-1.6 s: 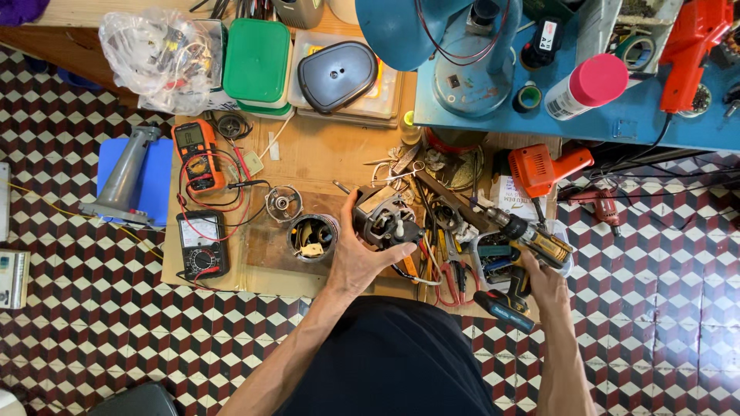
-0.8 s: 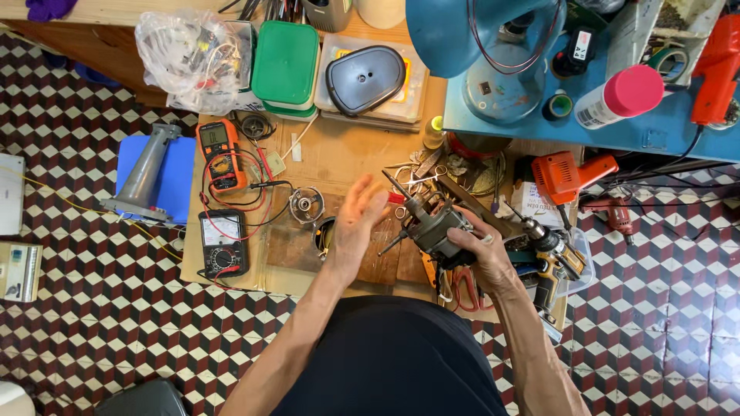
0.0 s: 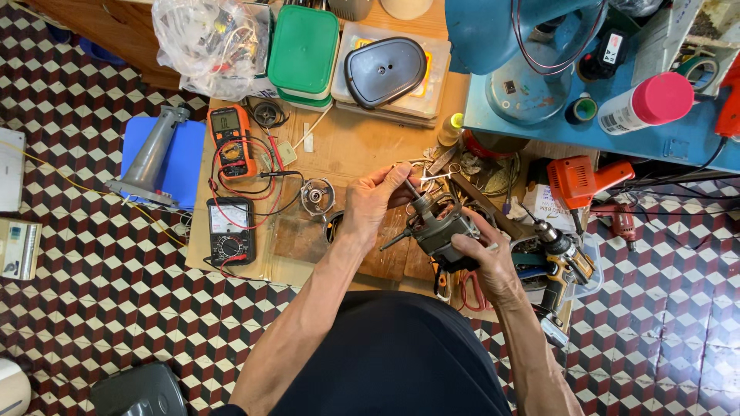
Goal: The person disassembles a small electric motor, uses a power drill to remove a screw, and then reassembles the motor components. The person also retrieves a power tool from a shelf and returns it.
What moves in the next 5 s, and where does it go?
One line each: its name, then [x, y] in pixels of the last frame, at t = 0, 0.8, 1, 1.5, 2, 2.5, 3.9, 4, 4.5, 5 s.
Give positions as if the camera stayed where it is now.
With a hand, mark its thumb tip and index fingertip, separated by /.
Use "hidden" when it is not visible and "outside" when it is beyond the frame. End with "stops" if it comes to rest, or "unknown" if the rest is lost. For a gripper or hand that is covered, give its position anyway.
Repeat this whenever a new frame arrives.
small electric fan motor: [445, 235] [424, 216] [413, 212] [403, 219] [396, 218] [404, 228] [394, 239] [395, 239] [406, 251] [408, 244]
left hand: [401, 169]/[410, 170] [436, 232]/[406, 188] [435, 229]/[412, 185] [392, 216]/[409, 208] [379, 207]/[400, 210] [414, 245]/[403, 214] [388, 245]/[403, 238] [390, 245]/[405, 238] [418, 279]/[400, 236] [420, 270]/[397, 232]
right hand: [456, 241]/[456, 211] [407, 244]/[454, 197] [401, 263]/[444, 208] [445, 217]/[445, 198] [436, 216]/[429, 211] [427, 239]/[452, 219] [433, 253]/[444, 230] [437, 252]/[445, 233] [448, 209]/[438, 207] [455, 209]/[446, 213]

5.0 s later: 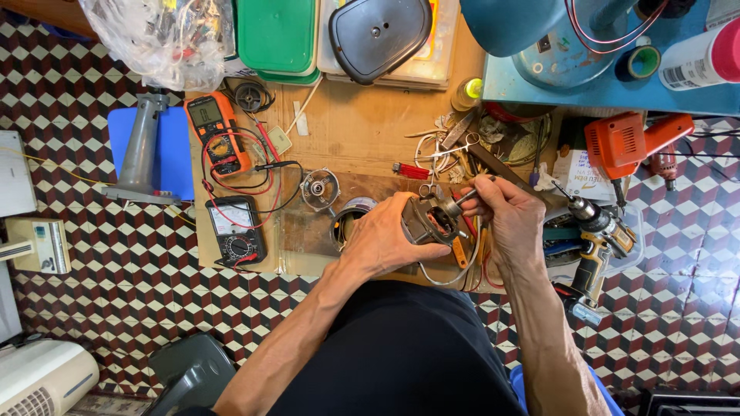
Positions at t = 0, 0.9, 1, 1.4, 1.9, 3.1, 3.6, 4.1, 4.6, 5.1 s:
small electric fan motor: [428, 222] [418, 216] [418, 218] [397, 221] [395, 224] [397, 217] [392, 215] [402, 223] [408, 219] [408, 226]
yellow-handled pliers: hidden hidden hidden [487, 194] [487, 194] [487, 194] [490, 200] [483, 187] [465, 181] [493, 193]
red pencil-like stick: hidden [468, 196] [468, 196] [468, 196] [468, 196] [464, 198] [433, 239] hidden hidden hidden
red-handled scissors: [489, 268] [489, 268] [489, 268] [489, 268] [552, 246] [514, 268] stops
left hand: [443, 254]/[415, 207] [429, 242]/[410, 192] [427, 246]/[409, 193] [413, 241]/[384, 195] [412, 249]/[374, 202] [420, 245]/[380, 192] [401, 220]/[378, 193] [405, 218]/[393, 215] [408, 223]/[400, 207] [401, 217]/[400, 214]
right hand: [481, 178]/[470, 182] [478, 200]/[467, 194] [475, 201]/[464, 194] [552, 251]/[552, 248] [477, 215]/[480, 211] [472, 218]/[479, 224] [502, 222]/[505, 211] [477, 195]/[486, 197] [481, 189]/[480, 191] [483, 196]/[484, 211]

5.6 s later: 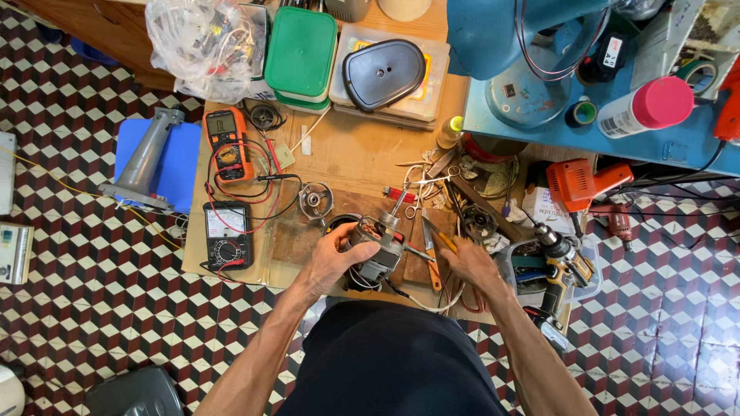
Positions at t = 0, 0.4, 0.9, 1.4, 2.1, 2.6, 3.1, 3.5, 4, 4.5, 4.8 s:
small electric fan motor: [376, 250] [382, 252] [386, 249] [389, 240] [417, 233] [414, 223] [412, 222] [424, 210] [422, 200] [420, 196] [418, 193]
yellow-handled pliers: [443, 238] [396, 218] [396, 218] [396, 218] hidden hidden hidden hidden hidden hidden hidden
left hand: [373, 248]/[371, 235] [385, 271]/[376, 226] [392, 278]/[376, 225] [403, 269]/[374, 222] [400, 262]/[411, 196] [389, 243]/[412, 186] [392, 243]/[408, 183] [383, 214]/[385, 199] [388, 209]/[409, 201] [384, 206]/[404, 197] [381, 203]/[405, 200]
right hand: [440, 246]/[448, 248] [424, 209]/[412, 203] [425, 206]/[417, 207] [435, 198]/[425, 197] [409, 264]/[432, 209] [408, 247]/[436, 198] [404, 248]/[435, 198] [405, 234]/[442, 194] [399, 224]/[451, 181] [399, 221]/[448, 177] [399, 219]/[445, 174]

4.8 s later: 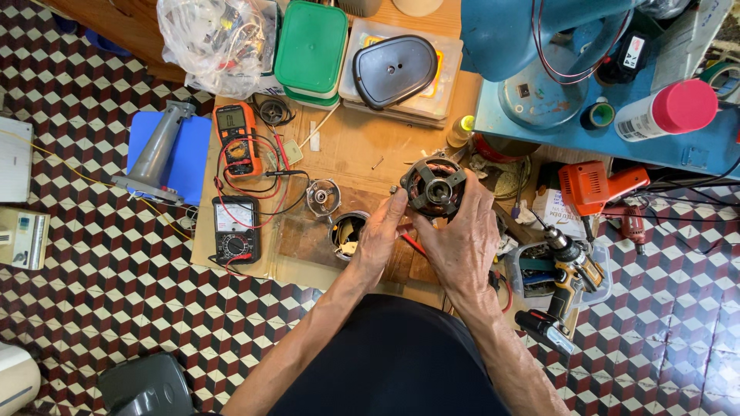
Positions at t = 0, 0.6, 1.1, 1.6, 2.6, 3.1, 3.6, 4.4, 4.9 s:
small electric fan motor: [435, 187] [433, 187] [430, 186] [428, 186] [442, 213] [440, 225] [410, 231] [413, 175] [395, 196]
open tin can of parts: [349, 235] [349, 235] [349, 235] [349, 235] [349, 235] [349, 235] [349, 235] [349, 235] [438, 339]
left hand: [397, 194]/[421, 194] [397, 193]/[422, 193] [394, 195]/[418, 192] [392, 195]/[415, 189] [388, 182]/[407, 174] [403, 186]/[441, 216] [381, 203]/[421, 213] [377, 149]/[407, 155] [359, 163]/[388, 168]
right hand: [414, 212]/[465, 169] [417, 212]/[468, 169] [412, 211]/[466, 166] [409, 210]/[460, 166] [480, 212]/[455, 208] [471, 220]/[439, 213] [455, 229]/[437, 251] [392, 297]/[401, 282] [462, 354]/[458, 355]

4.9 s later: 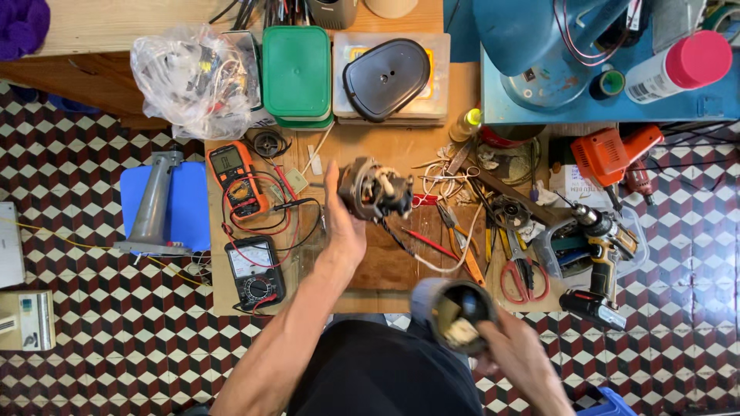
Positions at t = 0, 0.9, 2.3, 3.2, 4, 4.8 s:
small electric fan motor: [372, 191] [376, 248] [435, 405] [435, 405] hidden hidden
open tin can of parts: [456, 314] [313, 144] [313, 144] [313, 144] hidden hidden
left hand: [330, 170]/[360, 166] [341, 224]/[345, 230] [555, 376]/[606, 390] [659, 358]/[637, 323] [609, 322]/[601, 317] outside
right hand: [483, 322]/[480, 323] [385, 179]/[399, 157] outside/[625, 414] outside/[661, 355] outside/[672, 395] outside

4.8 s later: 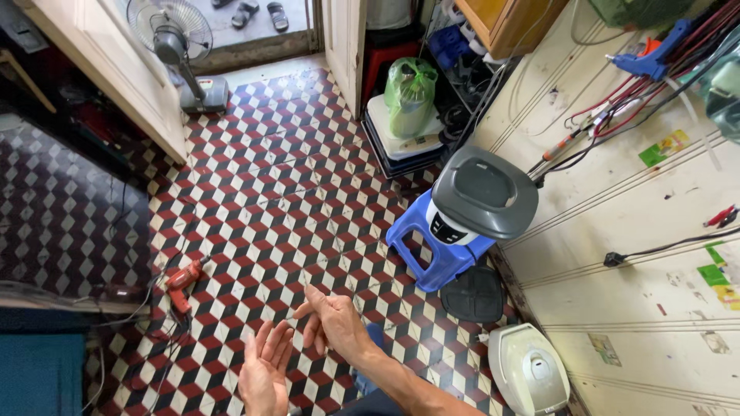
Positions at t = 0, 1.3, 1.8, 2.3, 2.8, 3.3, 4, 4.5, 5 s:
left hand: [247, 339]/[270, 325] [314, 103]/[319, 110] [328, 90]/[330, 99] [300, 76]/[301, 87] [262, 63]/[265, 73] [245, 49]/[244, 64] [241, 40]/[239, 44] [197, 50]/[203, 63] [224, 159]/[234, 179]
right hand: [313, 289]/[298, 319] [365, 91]/[353, 113] [352, 88]/[351, 100] [321, 63]/[336, 74] [294, 43]/[301, 51] [272, 15]/[273, 24] [274, 8]/[269, 14] [217, 12]/[217, 24] [213, 114]/[191, 123]

